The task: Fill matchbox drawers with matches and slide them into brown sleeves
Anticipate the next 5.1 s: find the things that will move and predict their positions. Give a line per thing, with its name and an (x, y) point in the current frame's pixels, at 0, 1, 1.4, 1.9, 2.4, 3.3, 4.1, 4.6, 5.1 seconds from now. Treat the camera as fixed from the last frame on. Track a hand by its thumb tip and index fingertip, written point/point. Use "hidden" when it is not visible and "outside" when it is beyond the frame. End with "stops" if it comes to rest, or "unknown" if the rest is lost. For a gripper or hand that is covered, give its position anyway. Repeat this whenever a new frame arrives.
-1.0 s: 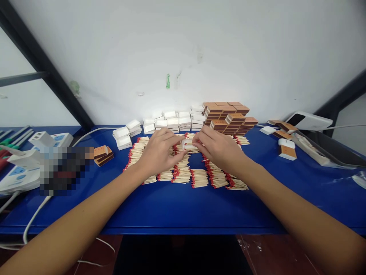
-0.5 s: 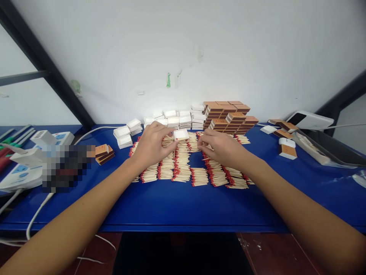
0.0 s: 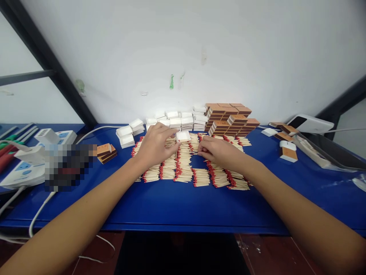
white matchbox drawer: (183, 137) (183, 137) (183, 137) (183, 138) (184, 138) (192, 147) (184, 136) stops
red-tipped match: hidden hidden hidden hidden hidden hidden hidden (195, 157) (196, 167)
small bunch of matches: hidden (196, 154) (196, 153) (196, 154) (195, 155) (193, 147) hidden hidden hidden
left hand: (180, 142)/(180, 133) (179, 143)/(180, 135) (179, 143)/(180, 135) (180, 144)/(181, 136) (180, 144)/(181, 136) (189, 153)/(189, 146) (181, 142)/(181, 134) stops
right hand: (200, 151)/(203, 156) (199, 153)/(203, 157) (200, 151)/(204, 157) (199, 151)/(203, 157) (197, 156)/(202, 160) (196, 147)/(199, 149) (196, 155)/(196, 156) (201, 157)/(205, 160) (201, 166)/(206, 169)

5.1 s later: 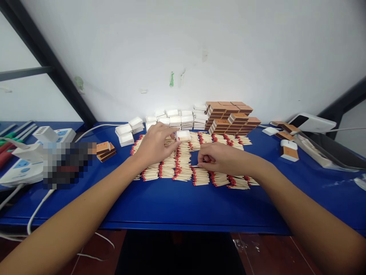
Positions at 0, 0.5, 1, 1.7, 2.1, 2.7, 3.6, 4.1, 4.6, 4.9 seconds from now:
white matchbox drawer: (183, 135) (183, 136) (183, 137) (191, 145) (189, 139) (185, 137) (185, 137) (185, 137) (187, 139) (188, 140)
red-tipped match: hidden hidden hidden hidden hidden (195, 166) (181, 192) stops
red-tipped match: (195, 166) (195, 165) (196, 163) (192, 146) hidden hidden hidden hidden hidden hidden
left hand: (180, 142)/(181, 134) (179, 142)/(181, 133) (179, 143)/(181, 134) (190, 153)/(189, 147) (186, 146)/(186, 142) (182, 143)/(182, 135) (181, 143)/(182, 134) (181, 143)/(183, 135) (182, 146)/(183, 139) (182, 146)/(183, 143)
right hand: (200, 166)/(206, 168) (204, 167)/(207, 168) (205, 166)/(207, 168) (197, 147)/(198, 149) (197, 146)/(198, 148) (203, 166)/(207, 168) (190, 166)/(191, 167) (192, 164)/(194, 166) (194, 159)/(195, 161) (194, 157)/(196, 159)

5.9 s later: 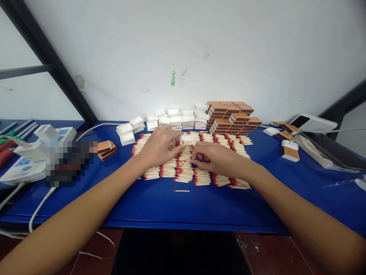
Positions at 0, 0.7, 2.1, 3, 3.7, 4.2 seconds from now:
white matchbox drawer: (188, 139) (193, 145) (189, 140) (190, 142) (191, 139) (189, 137)
red-tipped match: (182, 191) (182, 191) (184, 182) (189, 151) hidden hidden
left hand: (183, 145)/(184, 140) (191, 153)/(192, 143) (186, 146)/(183, 144) (185, 148)/(185, 145) (188, 146)/(188, 141) (185, 144)/(186, 137)
right hand: (194, 161)/(197, 163) (199, 148)/(200, 150) (186, 182)/(185, 187) (193, 156)/(195, 159) (201, 144)/(203, 148) (206, 160)/(208, 162)

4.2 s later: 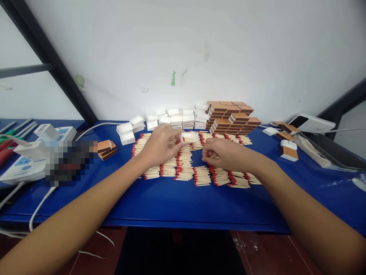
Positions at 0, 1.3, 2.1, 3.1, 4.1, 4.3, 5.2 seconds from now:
right hand: (205, 159)/(207, 161) (204, 164)/(208, 169) (201, 156)/(203, 158) (201, 148)/(201, 152) (203, 147)/(205, 152) (204, 143)/(206, 146) (204, 137)/(201, 140)

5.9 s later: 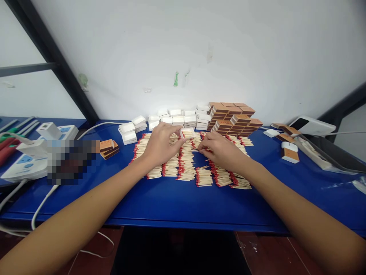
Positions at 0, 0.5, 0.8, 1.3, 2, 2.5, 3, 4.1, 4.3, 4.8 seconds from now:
white matchbox drawer: (188, 133) (187, 134) (188, 136) (196, 144) (196, 142) (198, 144) (189, 136) (191, 138) (195, 142) (197, 143)
left hand: (185, 139)/(186, 130) (185, 140)/(185, 131) (185, 142)/(186, 133) (194, 150)/(195, 141) (194, 148)/(193, 142) (196, 150)/(196, 142) (189, 141)/(187, 135) (190, 144)/(189, 137) (193, 148)/(193, 141) (196, 149)/(196, 145)
right hand: (201, 149)/(200, 152) (201, 148)/(202, 153) (205, 140)/(205, 145) (201, 140)/(199, 144) (204, 142)/(204, 145) (203, 142)/(203, 145) (206, 165)/(207, 169) (201, 148)/(204, 152) (204, 142)/(205, 144) (203, 143)/(204, 143)

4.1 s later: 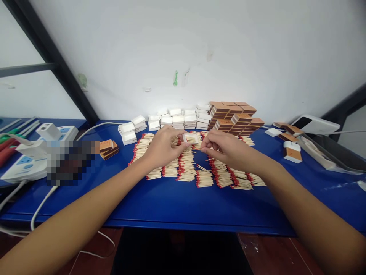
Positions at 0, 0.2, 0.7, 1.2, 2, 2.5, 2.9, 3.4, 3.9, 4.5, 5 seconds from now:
white matchbox drawer: (192, 138) (195, 142) (198, 143) (197, 144) (188, 134) (189, 135) (187, 136) (195, 143) (188, 135) stops
left hand: (191, 144)/(189, 137) (193, 148)/(193, 141) (197, 149)/(196, 145) (196, 150)/(196, 144) (187, 140)/(185, 133) (188, 141)/(186, 135) (186, 141)/(185, 135) (194, 149)/(194, 141) (187, 139)/(187, 135) (188, 139)/(186, 132) (186, 140)/(185, 131)
right hand: (202, 149)/(205, 152) (205, 142)/(206, 144) (204, 143)/(204, 143) (203, 144)/(205, 145) (203, 149)/(204, 153) (202, 149)/(204, 153) (202, 147)/(204, 151) (201, 140)/(200, 144) (203, 141)/(202, 146) (200, 148)/(200, 153) (200, 148)/(203, 153)

